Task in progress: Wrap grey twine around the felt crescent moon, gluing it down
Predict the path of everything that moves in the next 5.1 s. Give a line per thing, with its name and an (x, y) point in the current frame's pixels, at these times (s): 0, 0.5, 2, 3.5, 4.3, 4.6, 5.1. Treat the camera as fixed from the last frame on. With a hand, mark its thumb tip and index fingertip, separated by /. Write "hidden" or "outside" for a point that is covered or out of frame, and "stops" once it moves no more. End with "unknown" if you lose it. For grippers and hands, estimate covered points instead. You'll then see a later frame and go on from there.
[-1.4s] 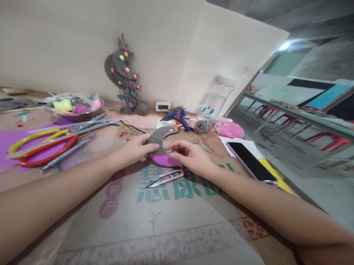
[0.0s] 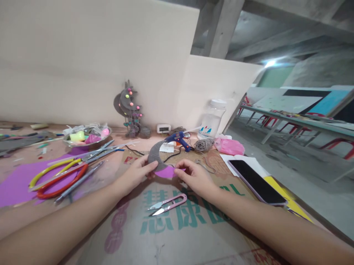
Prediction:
purple felt crescent moon partly wrapped in grey twine: (157, 162) (159, 162) (157, 164) (161, 168) (162, 169) stops
pink thread snips: (168, 204) (168, 204) (168, 204) (174, 167) (175, 167) (175, 168) (180, 160)
left hand: (160, 162)/(159, 166) (160, 158)/(160, 166) (154, 157)/(154, 165) (161, 165)/(159, 166) stops
right hand: (174, 169)/(176, 171) (175, 166)/(179, 168) (176, 199)/(171, 185) (179, 168)/(171, 161) (180, 169)/(170, 163) (181, 169)/(170, 164) (182, 164)/(175, 155)

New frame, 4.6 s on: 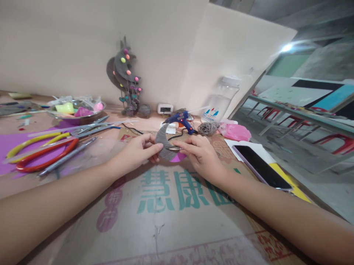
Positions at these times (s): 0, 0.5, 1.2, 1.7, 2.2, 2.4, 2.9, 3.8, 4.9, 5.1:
pink thread snips: (178, 148) (186, 139) (179, 146) (178, 147) (179, 146) (179, 145) (179, 147) (179, 147) (179, 148) (174, 150)
right hand: (185, 149)/(173, 144) (187, 144)/(179, 133) (184, 148)/(174, 141) (183, 150)/(173, 143) (184, 147)/(175, 139) (185, 147)/(175, 140) (184, 148)/(174, 141) (185, 148)/(174, 141) (184, 150)/(175, 142) (185, 152)/(172, 145)

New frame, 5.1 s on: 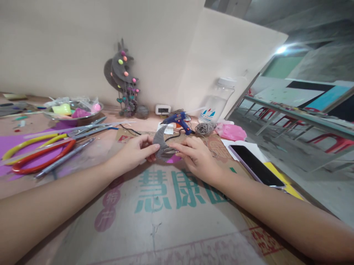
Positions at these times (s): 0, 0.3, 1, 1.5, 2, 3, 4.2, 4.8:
purple felt crescent moon partly wrapped in grey twine: (161, 150) (162, 150) (163, 150) (161, 145) (160, 147) (158, 140) stops
pink thread snips: (171, 150) (173, 150) (177, 147) (194, 149) (173, 174) (170, 177) stops
left hand: (162, 146)/(156, 149) (162, 147)/(156, 150) (162, 147)/(157, 150) (157, 138)/(155, 141) (156, 136)/(156, 141) (155, 132)/(153, 139) (157, 136)/(154, 140) (154, 134)/(148, 143)
right hand: (182, 152)/(170, 146) (180, 152)/(170, 146) (181, 149)/(173, 141) (182, 145)/(182, 147) (169, 183)/(169, 167) (174, 154)/(175, 159) unknown

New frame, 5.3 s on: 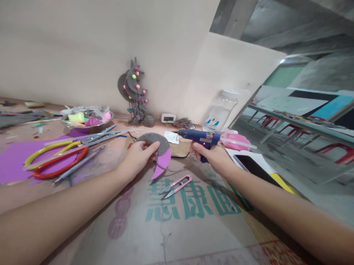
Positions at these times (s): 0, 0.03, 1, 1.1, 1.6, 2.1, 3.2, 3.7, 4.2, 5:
blue hot glue gun: (200, 138) (201, 140) (191, 164) (190, 164) (191, 164) (191, 164) (194, 161) (196, 158) (197, 156) (206, 139)
left hand: (163, 142)/(157, 150) (163, 142)/(158, 150) (159, 147)/(157, 154) (160, 147)/(157, 155) (159, 149)/(157, 156) (160, 147)/(157, 155) stops
right hand: (193, 143)/(193, 151) (193, 145)/(193, 153) (183, 170)/(190, 171) (183, 170)/(190, 171) (183, 171)/(190, 171) (183, 171)/(191, 172) (187, 167)/(190, 167) (189, 163)/(189, 163) (190, 160)/(191, 159) (199, 142)/(196, 151)

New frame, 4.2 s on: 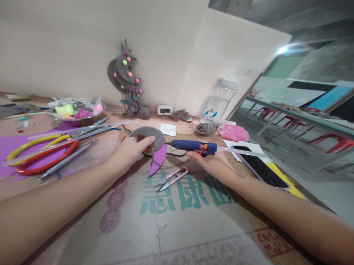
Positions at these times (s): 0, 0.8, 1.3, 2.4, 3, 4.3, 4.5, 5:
purple felt crescent moon partly wrapped in grey twine: (159, 141) (159, 141) (160, 141) (163, 148) (162, 145) (160, 143) (161, 145) (163, 147)
blue hot glue gun: (194, 146) (203, 128) (179, 122) stops
grey twine strand: hidden hidden (187, 157) (167, 145) (176, 138) (171, 154) (171, 152) (172, 145)
left hand: (156, 137)/(153, 144) (155, 136)/(152, 146) (157, 136)/(153, 144) (162, 144)/(157, 155) (159, 139)/(155, 148) (157, 138)/(154, 146) (158, 139)/(156, 147) (160, 144)/(157, 152)
right hand: (186, 151)/(188, 150) (196, 132)/(193, 141) (177, 124)/(180, 127) (168, 145)/(166, 146) (179, 134)/(184, 145) (172, 152)/(175, 155) (172, 152)/(174, 155) (173, 145)/(173, 148)

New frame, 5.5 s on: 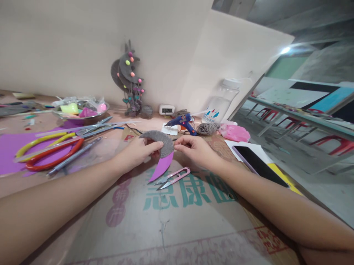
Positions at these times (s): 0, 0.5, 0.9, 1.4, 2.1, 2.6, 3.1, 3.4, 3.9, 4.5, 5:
left hand: (165, 143)/(161, 149) (167, 146)/(161, 154) (169, 144)/(159, 154) (164, 139)/(156, 147) (164, 140)/(157, 149) (164, 138)/(156, 147) (166, 140)/(158, 149) (166, 141)/(158, 150) (165, 139)/(161, 148) (169, 145)/(164, 151) (163, 135)/(161, 144)
right hand: (174, 146)/(173, 149) (174, 142)/(174, 149) (174, 141)/(176, 149) (170, 150)/(167, 147) (172, 148)/(170, 148) (173, 143)/(176, 147) (174, 142)/(176, 146) (176, 139)/(173, 146) (175, 142)/(175, 147) (179, 138)/(179, 144) (178, 140)/(178, 146)

